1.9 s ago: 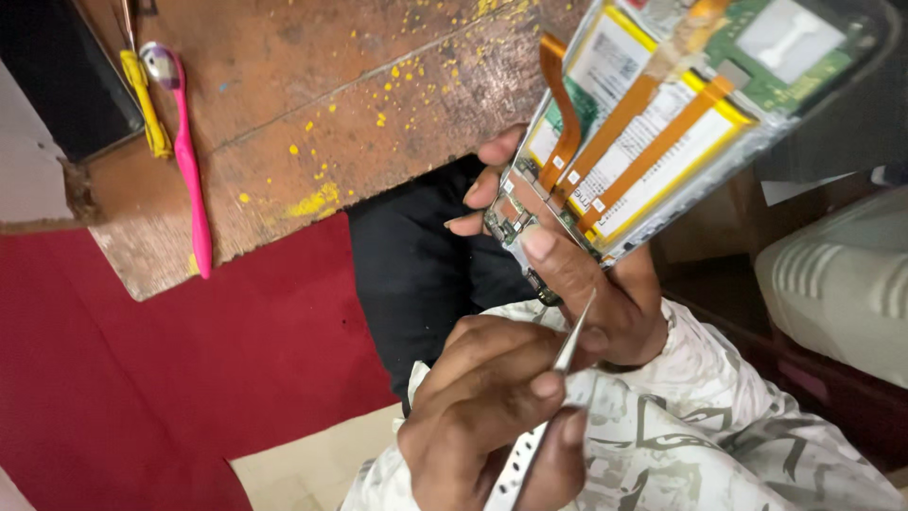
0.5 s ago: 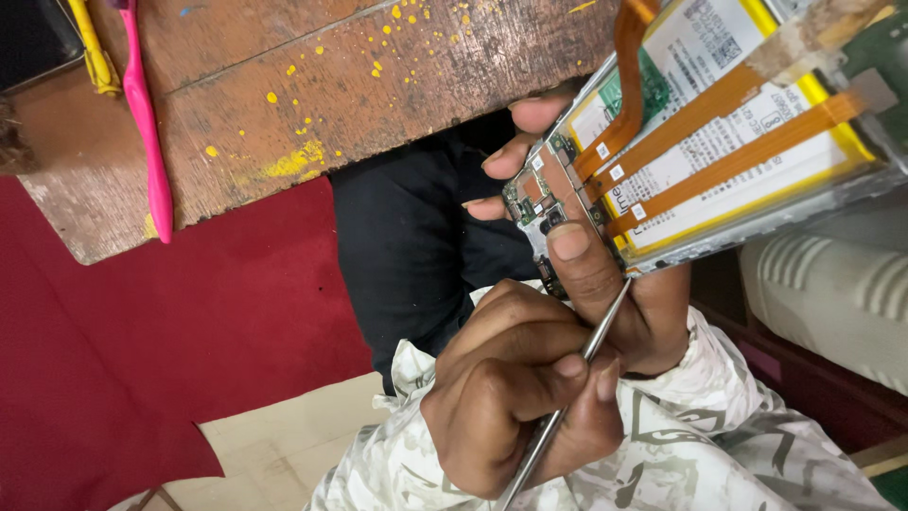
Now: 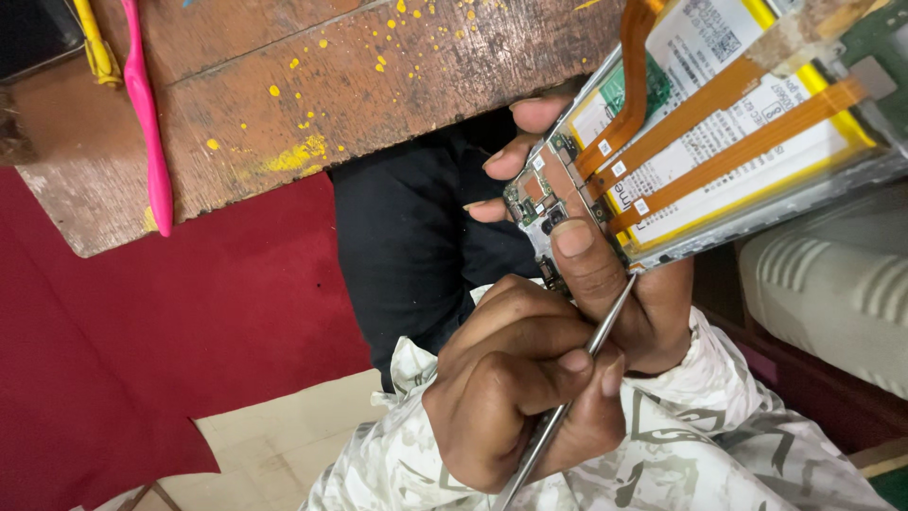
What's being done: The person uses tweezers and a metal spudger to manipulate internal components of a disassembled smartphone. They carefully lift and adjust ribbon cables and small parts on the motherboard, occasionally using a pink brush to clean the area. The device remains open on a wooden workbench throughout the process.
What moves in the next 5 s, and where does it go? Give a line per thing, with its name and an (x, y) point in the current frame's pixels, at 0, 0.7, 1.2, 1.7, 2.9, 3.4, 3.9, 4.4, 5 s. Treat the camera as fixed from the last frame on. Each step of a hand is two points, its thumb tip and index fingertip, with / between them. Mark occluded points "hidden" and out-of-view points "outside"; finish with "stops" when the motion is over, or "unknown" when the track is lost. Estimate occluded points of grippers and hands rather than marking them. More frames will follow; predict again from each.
opened smartphone with orange ribbon cables: (702, 125) (677, 119) (668, 107) (619, 87) (656, 106) (697, 125) (661, 107) (698, 160) (671, 211)
metal tweezers: (559, 409) (559, 405) (525, 365) (413, 385) (420, 380) (424, 384) (434, 419) (518, 404) (525, 403)
left hand: (631, 339)/(562, 374) (613, 330)/(561, 367) (582, 342)/(539, 334) (431, 341)/(366, 336) (442, 299)/(398, 307) (456, 312)/(405, 319) (468, 354)/(399, 362) (538, 336)/(482, 350) (524, 320)/(482, 346)
right hand: (570, 222)/(596, 102) (559, 220)/(560, 115) (570, 211)/(529, 121) (800, 103)/(488, 147) (650, 145)/(532, 188) (593, 166)/(567, 212) (820, 140)/(556, 127) (782, 245)/(585, 137) (710, 296)/(587, 154)

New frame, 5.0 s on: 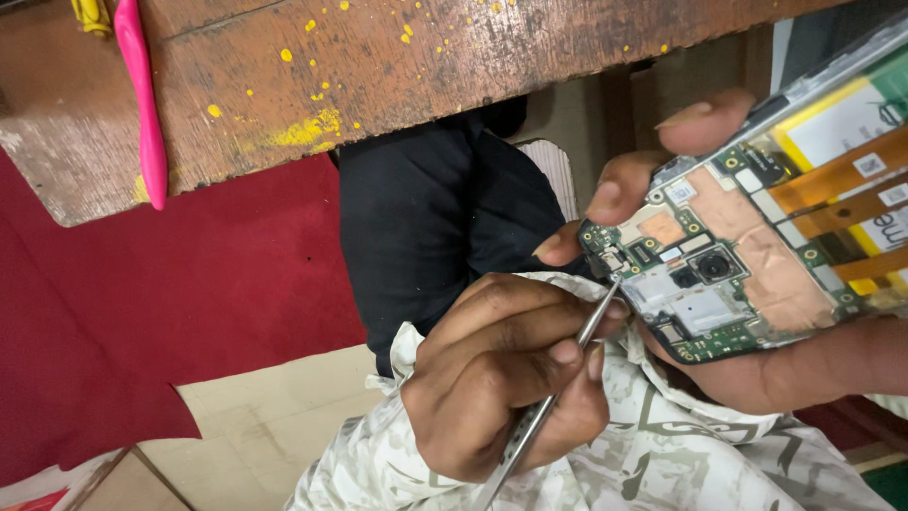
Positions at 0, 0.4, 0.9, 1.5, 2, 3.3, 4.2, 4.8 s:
opened smartphone with orange ribbon cables: (816, 220) (790, 205) (732, 130) outside outside outside outside outside
metal tweezers: (543, 400) (549, 393) (564, 357) (346, 246) outside stops
left hand: (594, 327)/(553, 356) (596, 327)/(566, 340) (565, 295)/(560, 313) (367, 188)/(337, 203) outside outside outside outside
right hand: (864, 327)/(698, 141) (731, 209)/(659, 143) (606, 179)/(583, 143) outside outside outside outside outside

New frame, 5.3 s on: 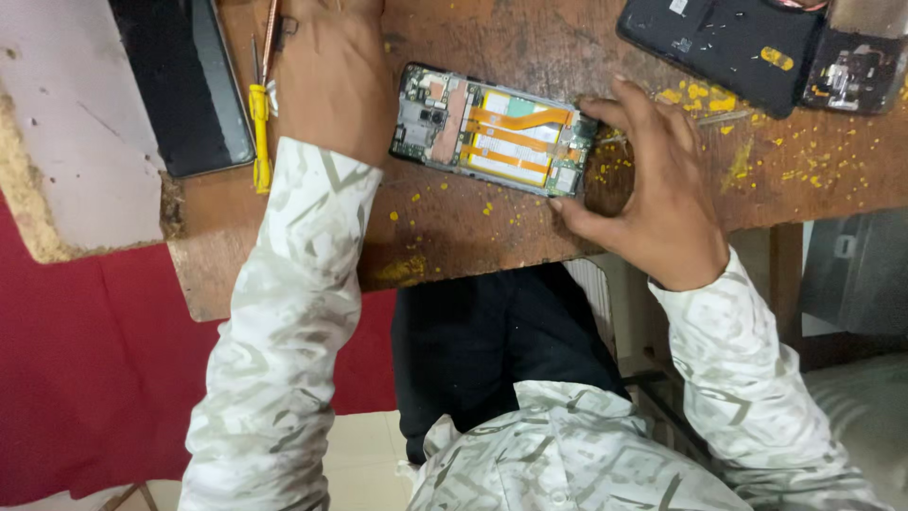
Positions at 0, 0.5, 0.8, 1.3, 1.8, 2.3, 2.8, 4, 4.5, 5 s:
opened smartphone with orange ribbon cables: (494, 132) (484, 117) (486, 123) (520, 121) (551, 95) (532, 86) (529, 76) (532, 90) stops
metal tweezers: (342, 145) (317, 224) (412, 250) (440, 183) (370, 214) (369, 211) (440, 228) stops
left hand: (356, 33)/(365, 5) (362, 232)/(343, 150) (438, 205)/(424, 181) (486, 229)/(469, 125) (407, 171)/(416, 128) (412, 188)/(403, 179) (471, 190)/(448, 193) (466, 191)/(444, 190) (470, 200)/(446, 198) (466, 192)/(445, 191)
right hand: (565, 205)/(621, 84) (484, 238)/(578, 151) (603, 175)/(599, 94) (543, 245)/(571, 152) (523, 228)/(472, 102) (498, 194)/(465, 117) (503, 198)/(454, 118) (508, 205)/(466, 112) (510, 204)/(461, 109) (510, 204)/(460, 104)

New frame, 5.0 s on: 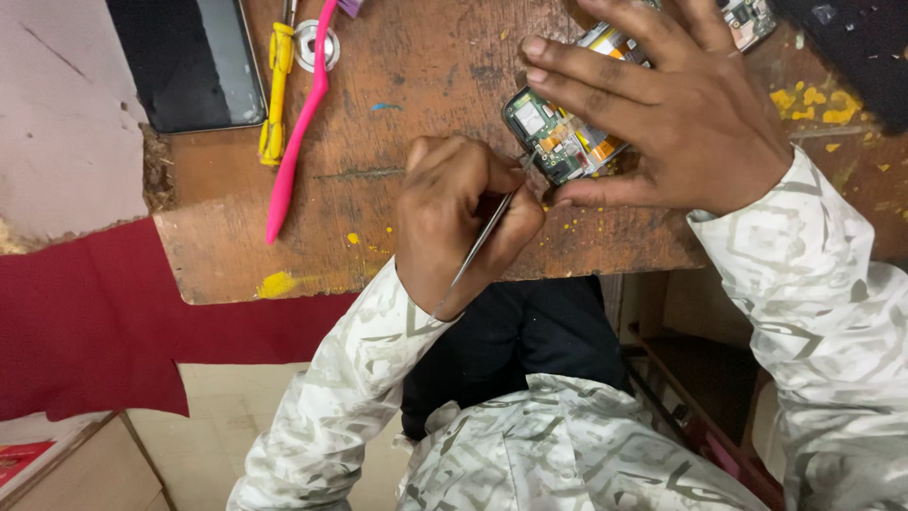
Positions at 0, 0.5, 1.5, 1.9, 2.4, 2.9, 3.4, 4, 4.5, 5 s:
opened smartphone with orange ribbon cables: (624, 68) (625, 70) (624, 75) (625, 76) (625, 75) (627, 74) (625, 73) (622, 72) (626, 74) (673, 55)
metal tweezers: (490, 227) (490, 226) (481, 245) (480, 245) (485, 243) (485, 241) (483, 237) (480, 239) (481, 239) (464, 255)
left hand: (527, 194)/(505, 194) (524, 194)/(503, 195) (529, 199)/(502, 203) (529, 207)/(505, 209) (526, 205)/(505, 207) (528, 200)/(507, 201) (526, 197)/(505, 200) (527, 194)/(504, 202) (528, 199)/(503, 201) (511, 176)/(484, 179)
right hand: (567, 205)/(532, 72) (563, 206)/(530, 72) (569, 201)/(533, 75) (568, 206)/(532, 79) (570, 206)/(535, 76) (565, 208)/(531, 76) (566, 203)/(532, 76) (563, 201)/(529, 74) (565, 204)/(530, 74) (599, 244)/(574, 69)

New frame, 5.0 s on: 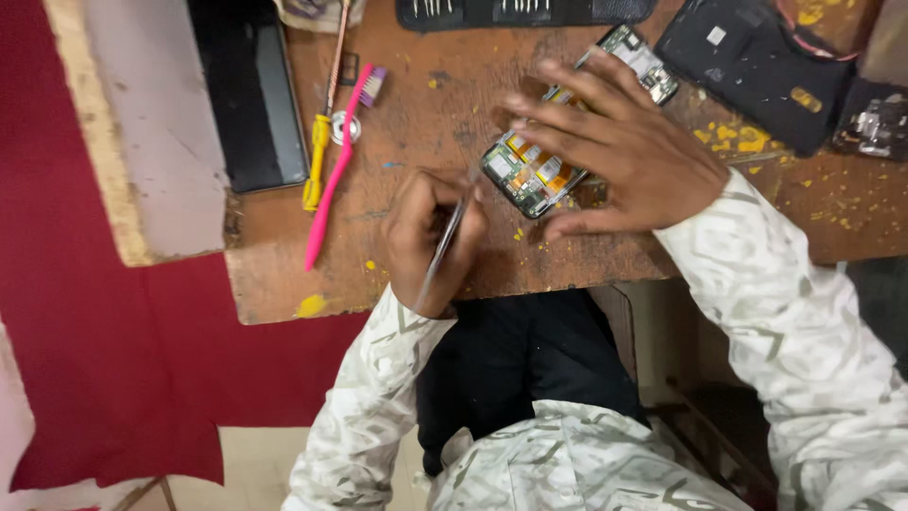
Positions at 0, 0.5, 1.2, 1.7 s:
metal tweezers: (445, 241) (489, 148) stops
black-screened smartphone: (251, 92) (246, 40) (206, 9) outside
left hand: (479, 196)/(461, 198) (292, 87)/(260, 91) (262, 60)/(177, 24) (176, 54)/(148, 50)
right hand: (550, 246)/(513, 129) (663, 384)/(668, 352) (614, 424)/(628, 371) (539, 399)/(505, 297)

